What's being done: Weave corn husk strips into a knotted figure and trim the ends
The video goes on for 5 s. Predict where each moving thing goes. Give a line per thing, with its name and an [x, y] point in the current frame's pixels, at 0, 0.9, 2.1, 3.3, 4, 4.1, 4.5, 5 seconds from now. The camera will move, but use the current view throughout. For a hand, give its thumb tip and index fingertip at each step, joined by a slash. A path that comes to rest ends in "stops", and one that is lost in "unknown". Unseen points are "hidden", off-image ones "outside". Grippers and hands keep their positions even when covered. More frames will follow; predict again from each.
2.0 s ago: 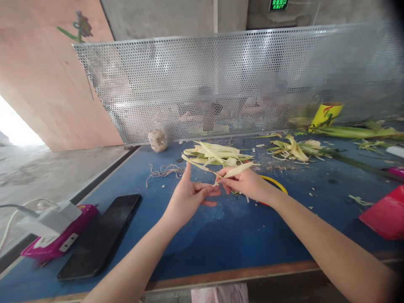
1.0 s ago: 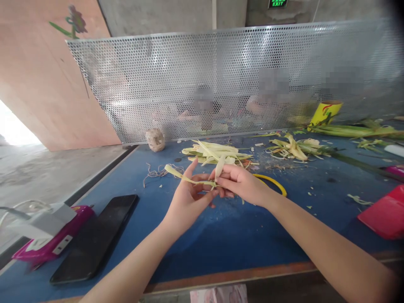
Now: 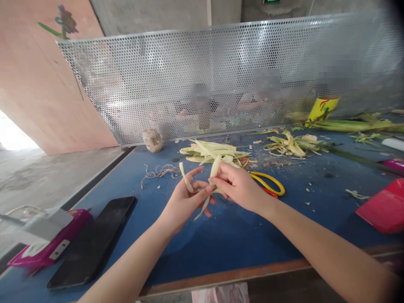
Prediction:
knotted corn husk strips: [210, 188] [208, 183] [209, 186] [202, 179] stops
left hand: [217, 190]/[205, 167] [209, 182]/[180, 155] [216, 200]/[195, 170] [202, 182]/[185, 168] [206, 183]/[178, 159] [206, 183]/[178, 159] [205, 182]/[182, 159] [206, 182]/[187, 165]
right hand: [211, 180]/[216, 184] [209, 186]/[202, 181] [209, 190]/[209, 189] [214, 191]/[202, 186] [210, 183]/[210, 183] [210, 182]/[211, 182] [208, 178]/[215, 179] [211, 183]/[207, 177]

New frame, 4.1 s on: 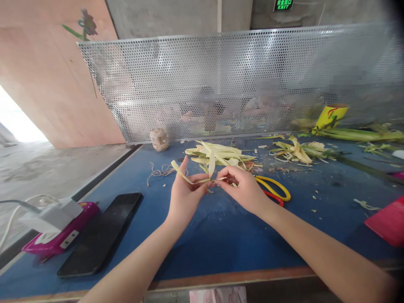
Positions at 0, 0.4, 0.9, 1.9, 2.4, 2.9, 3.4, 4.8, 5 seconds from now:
knotted corn husk strips: [211, 179] [213, 179] [211, 179] [216, 183] [219, 184] [216, 183] [212, 186] [220, 185] [222, 188]
left hand: [214, 183]/[187, 158] [214, 182]/[191, 159] [214, 182]/[194, 164] [219, 190]/[196, 162] [218, 189]/[203, 164] [216, 179]/[206, 166] [212, 178]/[199, 167] [221, 186]/[218, 174] [226, 190]/[218, 171]
right hand: [218, 182]/[219, 183] [216, 179]/[222, 179] [218, 184]/[215, 177] [215, 186]/[219, 180] [216, 183]/[220, 183] [217, 184]/[221, 188] [220, 188]/[212, 188] [218, 189]/[219, 179] [220, 180]/[217, 178]

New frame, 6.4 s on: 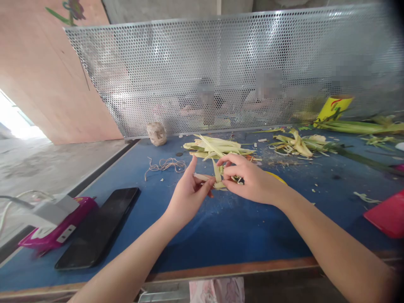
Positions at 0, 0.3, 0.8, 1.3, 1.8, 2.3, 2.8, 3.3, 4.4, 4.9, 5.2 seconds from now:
left hand: [215, 180]/[195, 155] [218, 183]/[197, 155] [218, 183]/[199, 153] [215, 181]/[203, 158] [218, 186]/[202, 157] [219, 185]/[201, 156] [219, 184]/[201, 155] [218, 185]/[204, 155] [219, 186]/[201, 152] [219, 184]/[198, 149] [217, 184]/[170, 147]
right hand: [225, 184]/[235, 189] [223, 180]/[231, 180] [225, 175]/[234, 177] [223, 179]/[230, 181] [223, 179]/[226, 182] [224, 181]/[232, 185] [223, 179]/[229, 183] [224, 182]/[234, 188] [223, 181]/[235, 186] [221, 187]/[225, 175] [218, 186]/[214, 150]

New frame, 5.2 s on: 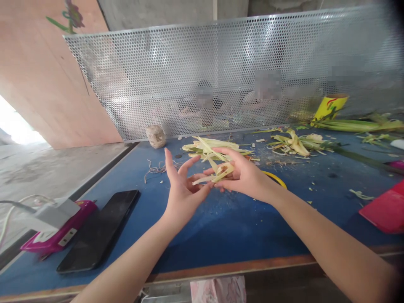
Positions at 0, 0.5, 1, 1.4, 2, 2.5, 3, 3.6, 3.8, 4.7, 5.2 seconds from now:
knotted corn husk strips: [218, 175] [220, 164] [221, 167] [220, 171] [225, 174] [216, 177] [212, 181] [212, 179] [213, 180] [211, 183] [215, 178]
left hand: [215, 184]/[168, 150] [217, 185]/[183, 155] [221, 187]/[202, 159] [221, 190]/[202, 159] [228, 213]/[220, 173] [218, 183]/[200, 156] [219, 186]/[192, 151] [213, 177]/[181, 154] [213, 178]/[180, 153] [207, 173]/[177, 152] [212, 175]/[201, 166]
right hand: [216, 186]/[212, 151] [220, 172]/[220, 148] [218, 177]/[217, 151] [219, 182]/[211, 156] [223, 176]/[217, 152] [218, 182]/[207, 157] [220, 185]/[214, 144] [222, 185]/[211, 153] [212, 183]/[206, 166] [207, 186]/[216, 196] [210, 179]/[218, 189]

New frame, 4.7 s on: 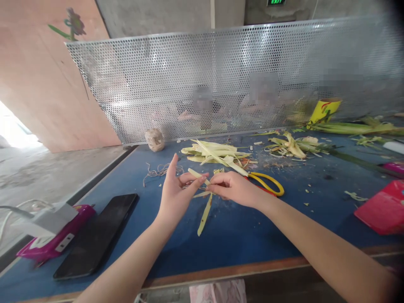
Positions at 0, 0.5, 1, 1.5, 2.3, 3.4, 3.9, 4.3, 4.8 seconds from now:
knotted corn husk strips: [209, 186] [214, 181] [214, 176] [210, 177] [212, 181] [207, 182] [208, 182] [211, 180] [209, 183]
left hand: [205, 176]/[176, 155] [210, 179]/[200, 169] [200, 171]/[186, 157] [208, 180]/[182, 158] [213, 188]/[190, 161] [212, 186]/[184, 158] [212, 186]/[179, 156] [210, 184]/[180, 155] [205, 178]/[180, 155]
right hand: [206, 189]/[214, 199] [209, 182]/[216, 192] [214, 175]/[213, 182] [212, 180]/[205, 177] [210, 182]/[213, 185] [212, 185]/[210, 180] [215, 185]/[213, 177] [218, 188]/[216, 179] [209, 191]/[203, 188]

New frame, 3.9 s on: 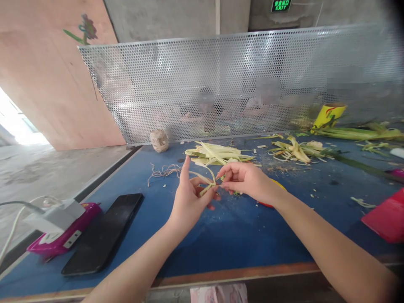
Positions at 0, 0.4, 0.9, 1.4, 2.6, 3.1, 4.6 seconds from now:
knotted corn husk strips: [214, 183] [217, 181] [215, 184] [214, 182] [221, 183] [216, 187] [218, 192]
left hand: [219, 187]/[186, 157] [217, 185]/[186, 156] [212, 179]/[187, 156] [208, 175]/[175, 152] [225, 194]/[205, 166] [217, 180]/[202, 163] [226, 194]/[203, 164]
right hand: [222, 187]/[219, 178] [224, 189]/[222, 181] [215, 193]/[209, 189] [213, 187]/[218, 191] [217, 182]/[220, 185] [213, 194]/[215, 190] [225, 172]/[220, 170]

